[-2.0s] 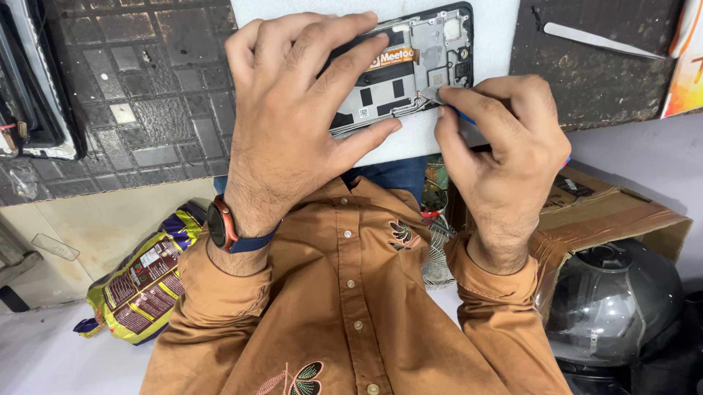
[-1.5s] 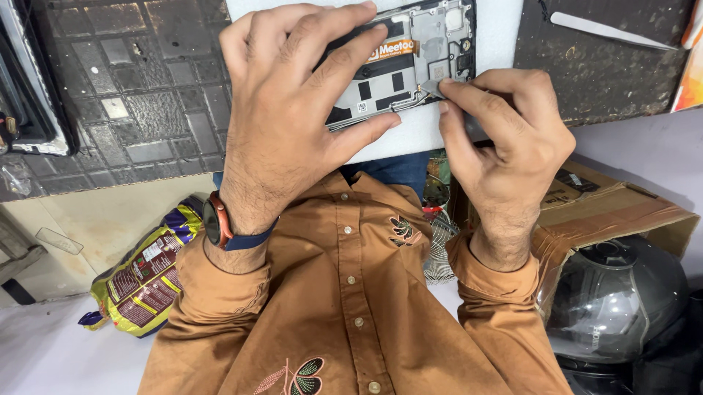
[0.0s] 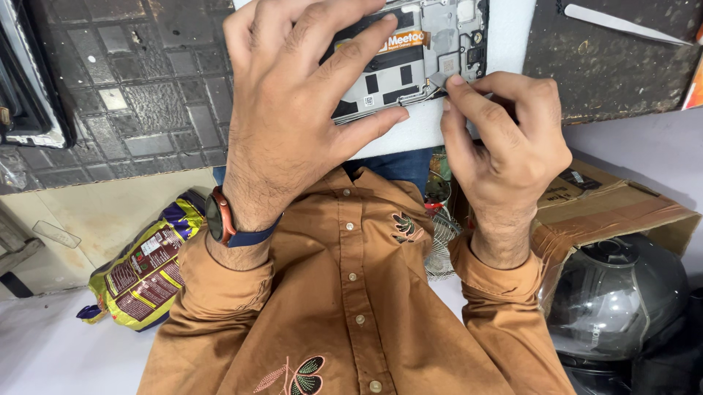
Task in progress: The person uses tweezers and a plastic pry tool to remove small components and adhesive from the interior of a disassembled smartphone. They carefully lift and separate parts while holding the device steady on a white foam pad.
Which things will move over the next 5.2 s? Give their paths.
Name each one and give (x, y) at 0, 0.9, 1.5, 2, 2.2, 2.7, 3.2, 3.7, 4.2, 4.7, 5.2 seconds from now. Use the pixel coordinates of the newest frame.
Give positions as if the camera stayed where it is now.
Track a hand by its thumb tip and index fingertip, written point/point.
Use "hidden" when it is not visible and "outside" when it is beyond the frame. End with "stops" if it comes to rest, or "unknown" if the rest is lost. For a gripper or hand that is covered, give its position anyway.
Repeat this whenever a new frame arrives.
blue-handled pry tool: (483, 99) (500, 90) (498, 88) (499, 87) (499, 90) (507, 97) (510, 97) (493, 103) (470, 126) (472, 121) (463, 113)
right hand: (451, 99)/(456, 85) (460, 96)/(456, 83) (464, 100)/(455, 82) (461, 96)/(455, 82) (460, 94)/(455, 83) (464, 98)/(464, 93) (463, 101)/(459, 96) (465, 102)/(466, 82) (433, 92)/(433, 79) (435, 98)/(441, 93) (439, 98)/(444, 94)

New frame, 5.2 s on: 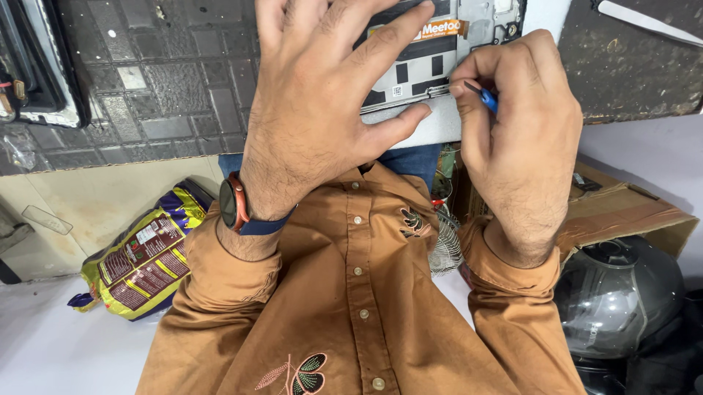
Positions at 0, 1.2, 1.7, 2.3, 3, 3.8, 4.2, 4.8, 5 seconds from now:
blue-handled pry tool: (490, 102) (496, 101) (504, 105) (492, 112) (495, 116) (534, 104) (519, 106) (521, 117) (526, 102)
left hand: (413, 111)/(415, 14) (416, 111)/(419, 18) (413, 109)/(418, 16) (413, 116)/(415, 23) (397, 109)/(412, 25) (388, 104)/(411, 79) (390, 103)/(408, 81) (385, 103)/(401, 69) (392, 106)/(402, 73)
right hand: (465, 86)/(472, 81) (464, 79)/(472, 88) (446, 98)/(473, 89) (451, 85)/(487, 67) (451, 97)/(473, 73) (515, 119)/(531, 86) (515, 116)/(520, 98) (517, 125)/(511, 102) (518, 111)/(512, 81)

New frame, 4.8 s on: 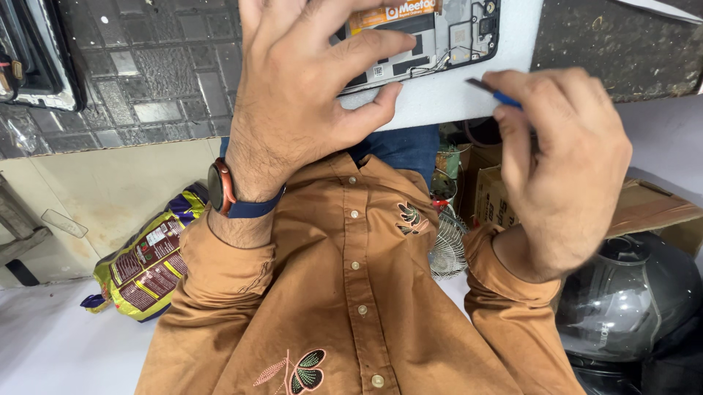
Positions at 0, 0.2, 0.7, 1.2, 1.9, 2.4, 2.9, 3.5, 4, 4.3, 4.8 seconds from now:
disassembled smartphone frame: (389, 27) (402, 30) (415, 26) (418, 22) stops
blue-handled pry tool: (512, 101) (516, 85) (517, 76) (519, 89) (498, 68) (501, 66) (505, 96) (517, 89) (524, 71) (526, 65) (514, 67)
left hand: (374, 89)/(388, 52) (381, 92)/(388, 56) (394, 89)/(391, 43) (395, 87)/(391, 39) (397, 87)/(393, 40) (394, 85)/(393, 37) (395, 84)/(394, 36) (395, 85)/(395, 38) (392, 90)/(392, 40) stops
right hand: (508, 109)/(501, 85) (509, 96)/(501, 62) (504, 80)/(503, 43) (496, 88)/(503, 51) (489, 84)/(494, 57) (498, 59)/(495, 35) (484, 75)/(486, 52) (494, 53)/(492, 42) (499, 65)/(494, 47) (489, 69)/(488, 53) (472, 73)/(482, 45)

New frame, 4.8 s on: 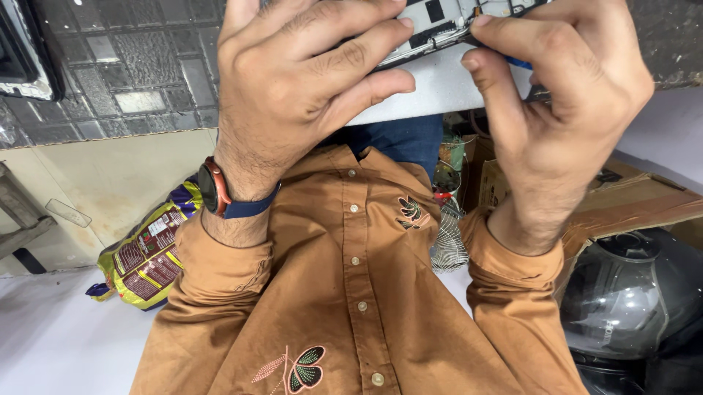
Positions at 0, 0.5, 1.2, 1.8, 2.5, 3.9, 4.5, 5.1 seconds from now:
blue-handled pry tool: (522, 64) (519, 62) (508, 73) (496, 65) (495, 70) (510, 98) (496, 90) (495, 90)
right hand: (476, 69)/(486, 41) (479, 70)/(491, 50) (484, 74)/(498, 59) (484, 73)/(495, 42) (484, 76)/(494, 50) (463, 70)/(480, 55) (469, 72)/(480, 58) (459, 67)/(482, 63)

